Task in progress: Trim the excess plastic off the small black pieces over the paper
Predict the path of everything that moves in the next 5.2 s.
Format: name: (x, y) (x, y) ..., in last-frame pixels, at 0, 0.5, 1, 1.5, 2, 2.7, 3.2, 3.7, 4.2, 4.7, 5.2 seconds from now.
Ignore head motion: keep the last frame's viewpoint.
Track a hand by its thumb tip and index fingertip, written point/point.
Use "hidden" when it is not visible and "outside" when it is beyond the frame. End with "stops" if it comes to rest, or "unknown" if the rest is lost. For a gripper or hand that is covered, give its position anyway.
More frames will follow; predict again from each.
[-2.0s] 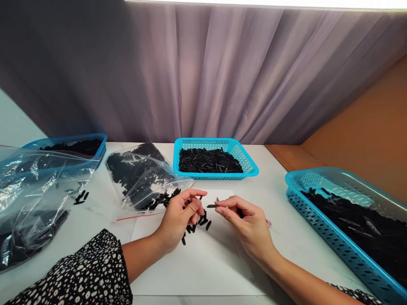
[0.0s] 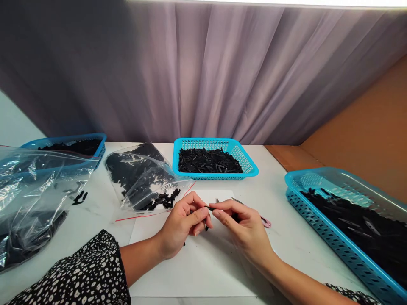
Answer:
small black plastic piece: (210, 208) (211, 211) (210, 207) (213, 207) (206, 204) (210, 207) (214, 202) (232, 216) (212, 206) stops
left hand: (212, 206)/(203, 212) (211, 209)/(203, 214) (208, 204)/(199, 211) (212, 207)/(204, 206) (207, 202)/(203, 201) (207, 204)/(204, 202) (207, 202)/(202, 193) (209, 205)/(205, 195) (207, 205)/(205, 195) (207, 200)/(203, 204) (209, 201)/(203, 209)
right hand: (213, 209)/(208, 210) (217, 208)/(218, 220) (229, 198)/(233, 219) (214, 209)/(211, 210) (224, 197)/(223, 204) (213, 203)/(212, 212) (217, 200)/(213, 199) (225, 193)/(227, 210) (215, 202)/(212, 212) (217, 202)/(211, 199) (216, 202)/(210, 200)

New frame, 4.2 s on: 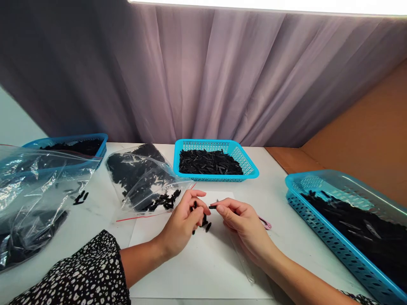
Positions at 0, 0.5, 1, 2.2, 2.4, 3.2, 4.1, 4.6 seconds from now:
left hand: (208, 206)/(206, 197) (208, 202)/(203, 205) (209, 202)/(204, 210) (200, 210)/(200, 201) (204, 205)/(199, 194) (214, 209)/(210, 211) (213, 213)/(213, 216) (213, 214)/(213, 217)
right hand: (215, 204)/(213, 213) (217, 203)/(212, 201) (217, 204)/(211, 201) (216, 206)/(211, 203) (217, 205)/(211, 202) (217, 206)/(211, 204) (217, 212)/(212, 214) (219, 213)/(212, 213)

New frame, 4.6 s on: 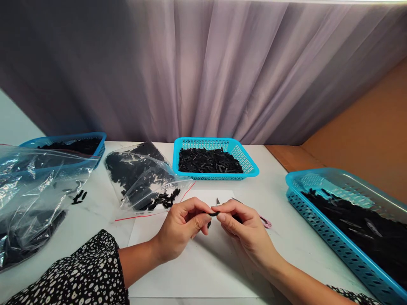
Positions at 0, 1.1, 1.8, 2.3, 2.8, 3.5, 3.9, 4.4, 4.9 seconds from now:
small black plastic piece: (214, 213) (215, 205) (210, 208) (213, 203) (216, 203) (211, 206) (210, 207) (216, 204) (216, 202)
left hand: (212, 213)/(212, 216) (207, 202)/(205, 203) (207, 205)/(205, 198) (196, 217)/(203, 198) (211, 210)/(204, 206) (213, 206)/(208, 206) (203, 199)/(208, 203) (210, 229)/(216, 230) (206, 211)/(211, 213)
right hand: (218, 213)/(212, 212) (221, 204)/(226, 217) (212, 207)/(208, 208) (219, 199)/(219, 211) (222, 196)/(227, 211) (217, 202)/(215, 206) (216, 205)/(214, 207) (220, 202)/(218, 202) (221, 199)/(223, 208)

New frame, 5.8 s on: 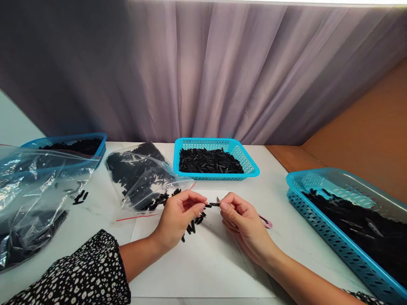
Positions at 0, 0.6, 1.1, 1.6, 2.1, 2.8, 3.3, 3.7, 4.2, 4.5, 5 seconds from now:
small black plastic piece: (214, 204) (213, 210) (211, 212) (211, 210) hidden hidden hidden hidden hidden hidden hidden
small black plastic piece: hidden hidden hidden hidden (206, 209) (201, 204) (207, 201) (210, 200) (215, 199) (215, 199) (207, 205)
left hand: (205, 204)/(206, 202) (214, 214)/(213, 210) (215, 212)/(209, 213) (215, 210)/(208, 206) (206, 202)/(198, 197) (198, 197)/(192, 199) (194, 194)/(195, 195) (176, 232)/(189, 229) (197, 223)/(198, 221) (207, 214)/(205, 214) (207, 205)/(203, 200)
right hand: (220, 201)/(227, 213) (216, 205)/(219, 217) (214, 207)/(217, 219) (215, 206)/(220, 218) (301, 175)/(311, 181) (205, 205)/(202, 204) (213, 202)/(209, 203) (216, 199)/(213, 205) (221, 197)/(219, 206) (221, 197)/(220, 206) (209, 203)/(208, 204)

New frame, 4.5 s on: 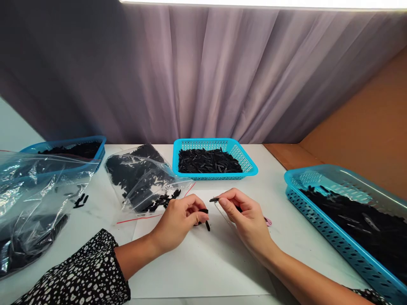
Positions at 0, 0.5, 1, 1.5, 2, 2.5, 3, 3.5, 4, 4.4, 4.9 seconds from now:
small black plastic piece: (214, 199) (207, 205) (209, 203) (211, 199) (216, 197) (209, 206) (209, 205) (203, 203) (206, 206) (207, 207) (207, 209)
left hand: (207, 214)/(206, 214) (207, 205)/(203, 200) (202, 201)/(200, 204) (201, 195)/(201, 192) (199, 199)/(199, 199) (212, 208)/(207, 214) (212, 207)/(208, 213) (202, 206)/(201, 196) (203, 207)/(202, 199) (205, 208)/(202, 214) (201, 206)/(204, 216)
right hand: (220, 197)/(220, 205) (209, 203)/(208, 204) (214, 204)/(209, 203) (216, 199)/(215, 209) (220, 194)/(226, 207) (214, 206)/(218, 219) (214, 204)/(219, 216) (211, 201)/(207, 201) (209, 205)/(204, 207) (211, 206)/(205, 207) (209, 207)/(202, 211)

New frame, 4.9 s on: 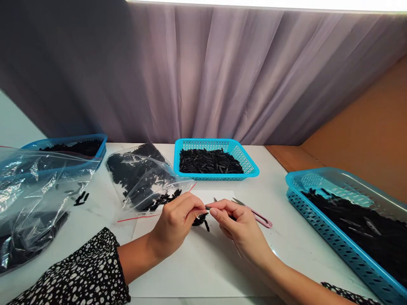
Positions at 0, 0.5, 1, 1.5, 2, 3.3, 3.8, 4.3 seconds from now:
left hand: (202, 206)/(205, 216) (197, 207)/(204, 218) (195, 207)/(201, 220) (200, 203)/(199, 219) (206, 212)/(204, 205) (201, 206)/(201, 209) (209, 234)/(208, 210) (163, 199)/(166, 197)
right hand: (210, 207)/(203, 211) (210, 210)/(204, 214) (210, 209)/(206, 214) (217, 204)/(212, 206) (215, 206)/(209, 209) (213, 204)/(217, 218) (223, 175)/(227, 185) (214, 157)/(208, 157)

